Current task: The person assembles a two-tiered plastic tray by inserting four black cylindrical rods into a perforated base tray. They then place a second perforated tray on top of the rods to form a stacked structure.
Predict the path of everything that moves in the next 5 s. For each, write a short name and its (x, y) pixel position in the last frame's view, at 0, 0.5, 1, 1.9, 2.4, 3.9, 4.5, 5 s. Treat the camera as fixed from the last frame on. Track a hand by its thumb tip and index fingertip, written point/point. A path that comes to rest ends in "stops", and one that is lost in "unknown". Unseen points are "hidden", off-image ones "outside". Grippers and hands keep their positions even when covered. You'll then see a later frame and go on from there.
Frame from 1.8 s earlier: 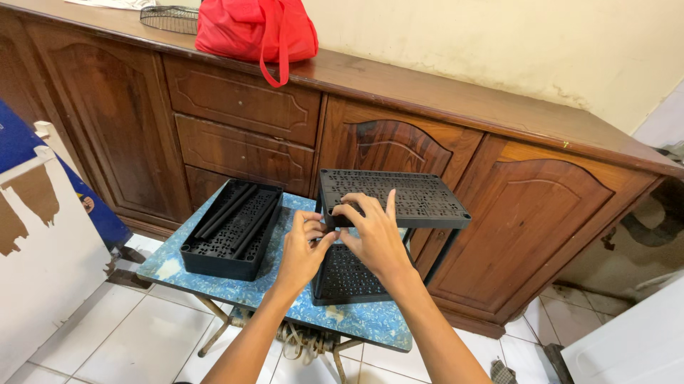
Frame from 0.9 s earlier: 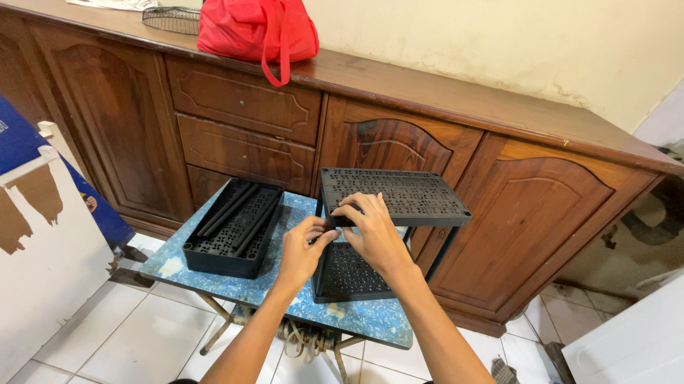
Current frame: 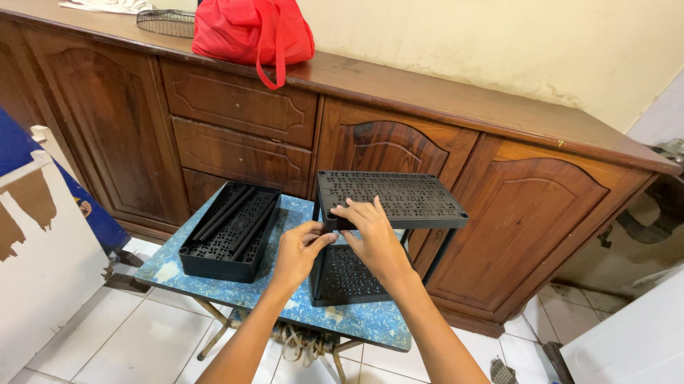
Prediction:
black two-tier perforated plastic rack: (394, 214) (392, 213) (393, 214) (395, 212) (370, 215) (374, 224) (375, 224) (380, 230)
left hand: (333, 237)/(333, 232) (333, 236)/(336, 232) (333, 231)/(332, 238) (323, 220)/(317, 205) (335, 191)/(324, 179) (356, 145)/(341, 130) (351, 178)/(334, 165) (356, 189)/(341, 172)
right hand: (344, 233)/(336, 211) (346, 231)/(336, 212) (347, 230)/(336, 209) (342, 227)/(339, 199) (365, 193)/(357, 182) (366, 197)/(364, 183) (369, 198)/(368, 185) (390, 204)/(384, 195)

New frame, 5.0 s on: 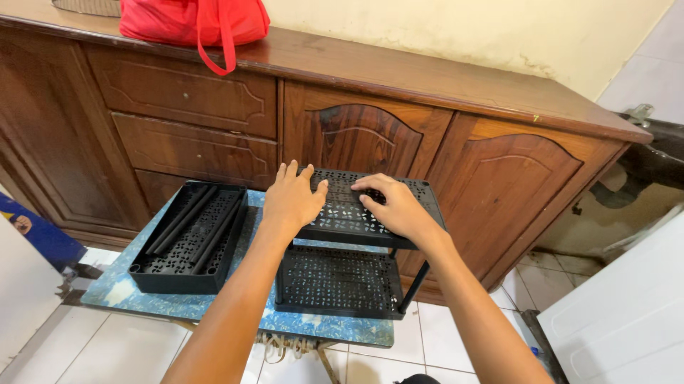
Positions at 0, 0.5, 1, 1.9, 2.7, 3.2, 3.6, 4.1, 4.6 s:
black two-tier perforated plastic rack: (353, 226) (355, 225) (361, 225) (338, 231) (327, 210) stops
left hand: (324, 183)/(307, 164) (328, 180)/(322, 178) (349, 203)/(342, 187) (313, 202)/(312, 190) (312, 185)/(313, 177) stops
right hand: (361, 198)/(354, 188) (383, 208)/(373, 188) (368, 201)/(368, 183) (349, 217)/(363, 196) (373, 225)/(361, 196) (365, 238)/(360, 198) (365, 239)/(359, 201) (365, 244)/(359, 206) (353, 233)/(351, 202)

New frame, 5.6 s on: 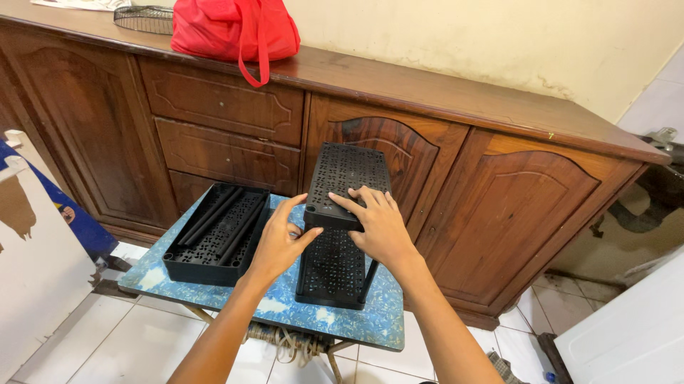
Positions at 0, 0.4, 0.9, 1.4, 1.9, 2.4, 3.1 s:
left hand: (320, 231)/(305, 195) (321, 232)/(306, 196) (323, 185)/(312, 174) (323, 195)/(314, 180) (349, 150)/(335, 132) (348, 142)/(340, 132) (350, 173)/(330, 163)
right hand: (352, 233)/(334, 194) (351, 235)/(332, 196) (340, 242)/(330, 201) (350, 196)/(354, 180) (352, 194)/(352, 178) (353, 194)/(353, 180) (358, 194)/(354, 183)

